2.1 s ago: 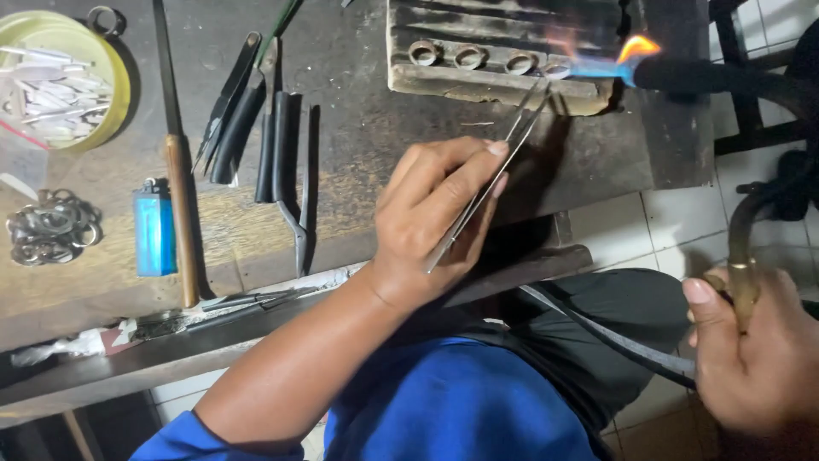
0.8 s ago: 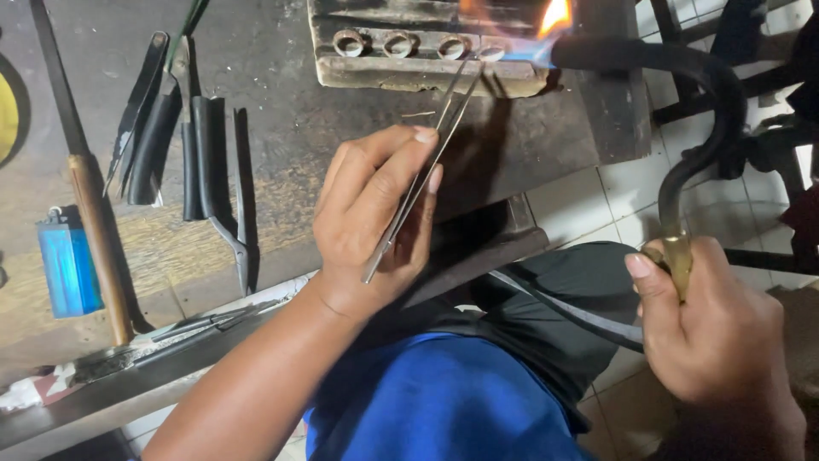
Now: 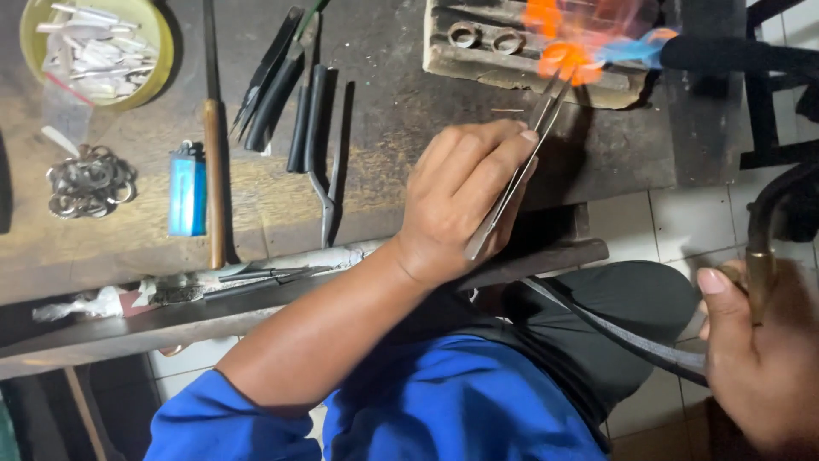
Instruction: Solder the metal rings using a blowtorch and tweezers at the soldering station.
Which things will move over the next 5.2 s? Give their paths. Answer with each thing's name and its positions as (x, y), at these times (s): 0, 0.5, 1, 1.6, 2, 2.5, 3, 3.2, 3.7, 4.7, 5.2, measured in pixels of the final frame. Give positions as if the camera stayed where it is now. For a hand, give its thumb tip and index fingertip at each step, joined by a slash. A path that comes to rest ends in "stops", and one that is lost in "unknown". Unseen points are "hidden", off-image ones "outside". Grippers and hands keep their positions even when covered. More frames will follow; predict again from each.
long metal tweezers: (521, 166) (512, 158) (513, 150) (510, 151) (515, 172) (464, 228) (462, 234) stops
curved blowtorch with brass handle: (765, 205) (783, 225) (789, 235) (771, 233) (769, 225) (767, 206) (782, 210) (757, 208) (752, 203) (805, 214) (794, 218)
left hand: (526, 165)/(531, 141) (524, 158)/(525, 134) (525, 148)/(531, 132) (521, 150)/(524, 133) (524, 173)/(531, 152) (472, 228)/(470, 211) (473, 237)/(469, 218) (474, 236)/(470, 220) (474, 239)/(470, 223) (468, 238)/(463, 218) (470, 238)/(464, 218)
right hand: (718, 277)/(720, 280) (729, 304)/(749, 296) (729, 299)/(747, 305) (714, 298)/(741, 291) (719, 285)/(730, 290) (716, 269)/(720, 274) (728, 274)/(724, 282) (701, 274)/(710, 279) (699, 270)/(706, 277) (745, 277)/(738, 285) (740, 281)/(738, 284)

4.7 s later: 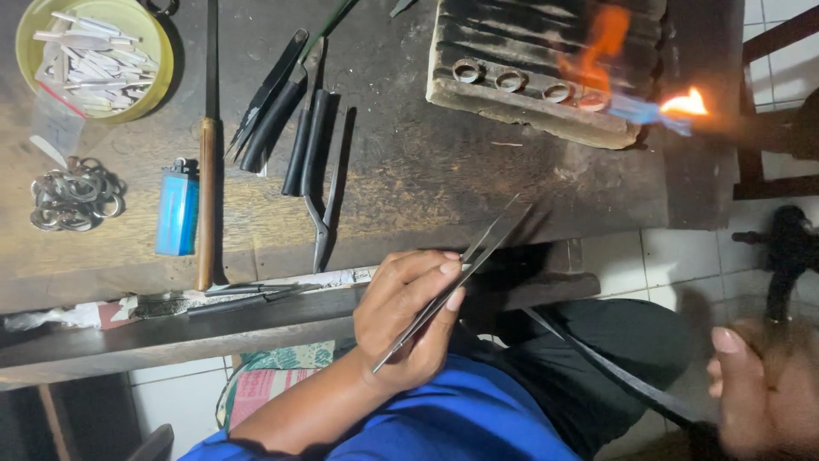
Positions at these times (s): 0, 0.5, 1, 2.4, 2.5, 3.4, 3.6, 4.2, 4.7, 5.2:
long metal tweezers: (444, 289) (447, 289) (435, 285) (449, 278) (448, 280) (445, 307) (444, 309) (456, 286) (460, 282) (459, 281)
curved blowtorch with brass handle: (783, 275) (773, 280) (757, 262) (762, 266) (769, 270) (721, 244) (719, 245) (759, 253) (784, 261) (770, 279)
left hand: (458, 290)/(455, 272) (460, 290)/(456, 271) (450, 281)/(446, 260) (460, 279)/(457, 258) (461, 284)/(459, 264) (463, 298)/(461, 278) (462, 298)/(460, 281) (466, 283)/(465, 265) stops
right hand: (726, 333)/(719, 338) (721, 337)/(719, 340) (707, 333)/(719, 319) (710, 330)/(724, 324) (717, 330)/(725, 326) (677, 336)/(699, 353) (677, 337)/(696, 352) (710, 337)/(729, 337) (731, 334)/(742, 327) (715, 339)/(731, 339)

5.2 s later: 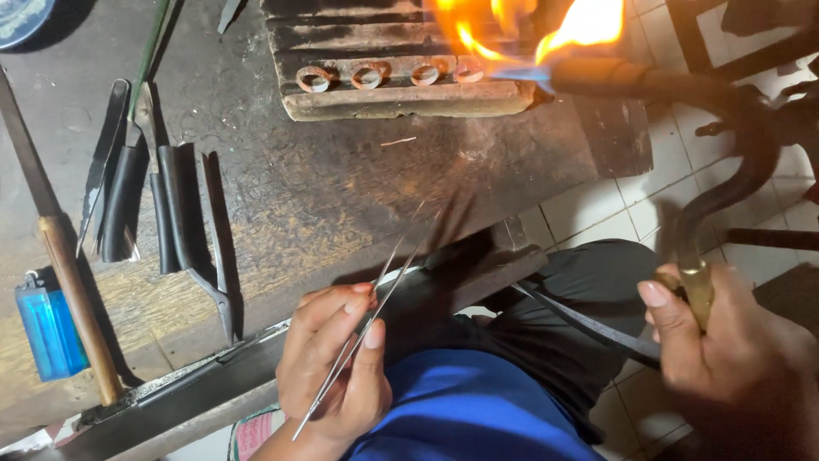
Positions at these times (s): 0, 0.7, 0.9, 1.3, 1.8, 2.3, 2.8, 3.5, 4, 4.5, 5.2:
right hand: (655, 289)/(674, 282) (662, 282)/(679, 279) (663, 282)/(676, 280) (665, 285)/(684, 286) (661, 289)/(677, 287) (662, 289)/(682, 287) (658, 290)/(683, 288) (651, 292)/(670, 282) (648, 294)/(661, 290) (648, 292)/(656, 284) (651, 291)/(664, 285)

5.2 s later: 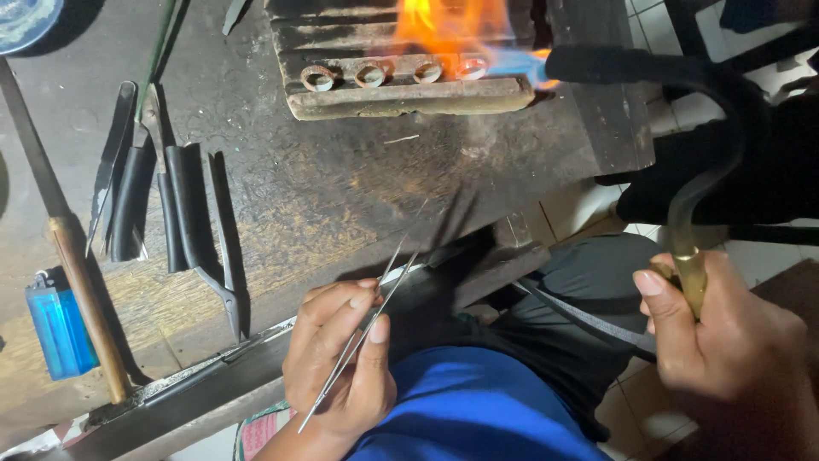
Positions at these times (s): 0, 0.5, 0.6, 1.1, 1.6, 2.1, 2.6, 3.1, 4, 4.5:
long metal tweezers: (362, 323) (361, 323) (361, 324) (361, 322) (367, 319) (372, 318) (390, 263) (414, 185) (426, 174) (429, 173)
curved blowtorch with brass handle: (687, 200) (674, 200) (751, 218) (708, 207) (695, 201) (686, 185) (651, 174) (639, 177) (636, 193) (634, 195)
left hand: (378, 321)/(368, 302) (376, 321)/(365, 300) (378, 321)/(367, 300) (370, 320)/(364, 299) (379, 316)/(370, 295) (383, 316)/(373, 295) (399, 262)/(389, 241) (418, 190)/(418, 168) (428, 179)/(434, 159) (431, 176)/(434, 156)
right hand: (651, 280)/(664, 275) (654, 278)/(670, 268) (686, 271)/(697, 263) (653, 275)/(659, 267) (646, 272)/(653, 260) (646, 258)/(649, 254) (620, 251)/(622, 246) (602, 247)/(616, 252) (606, 254)/(605, 242) (605, 254)/(602, 242)

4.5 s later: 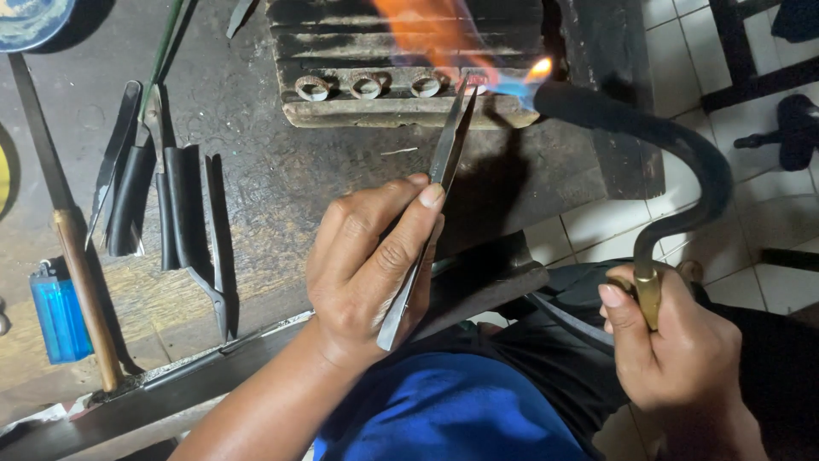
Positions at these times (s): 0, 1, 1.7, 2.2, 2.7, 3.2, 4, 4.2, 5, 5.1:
curved blowtorch with brass handle: (653, 233) (659, 245) (659, 247) (672, 246) (658, 245) (658, 246) (664, 244) (658, 247) stops

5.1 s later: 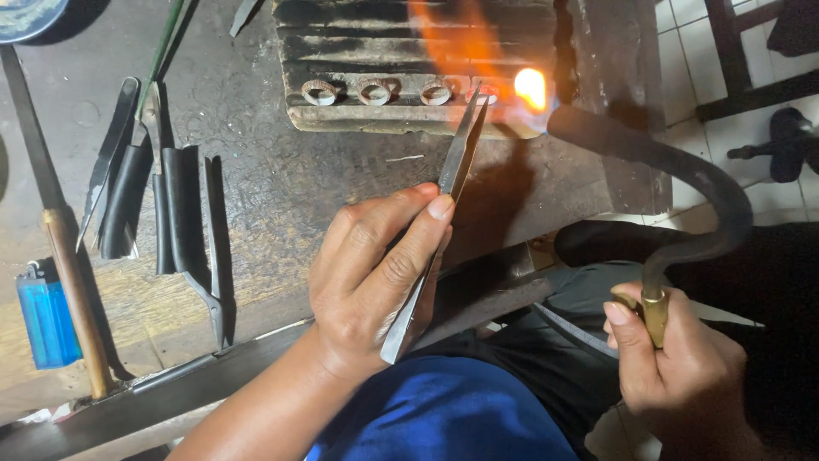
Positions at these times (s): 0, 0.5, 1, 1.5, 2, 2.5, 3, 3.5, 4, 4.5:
curved blowtorch with brass handle: (663, 256) (663, 257) (667, 258) (666, 258) (670, 260) (712, 277) (662, 253) (659, 255) (663, 257) (678, 254)
right hand: (620, 306)/(622, 296) (620, 304)/(622, 295) (622, 306)/(624, 295) (623, 307)/(625, 295) (625, 307)/(629, 294) (655, 303)/(657, 289) (623, 309)/(626, 293) (621, 311)/(622, 296) (622, 311)/(623, 296) (634, 306)/(633, 295)

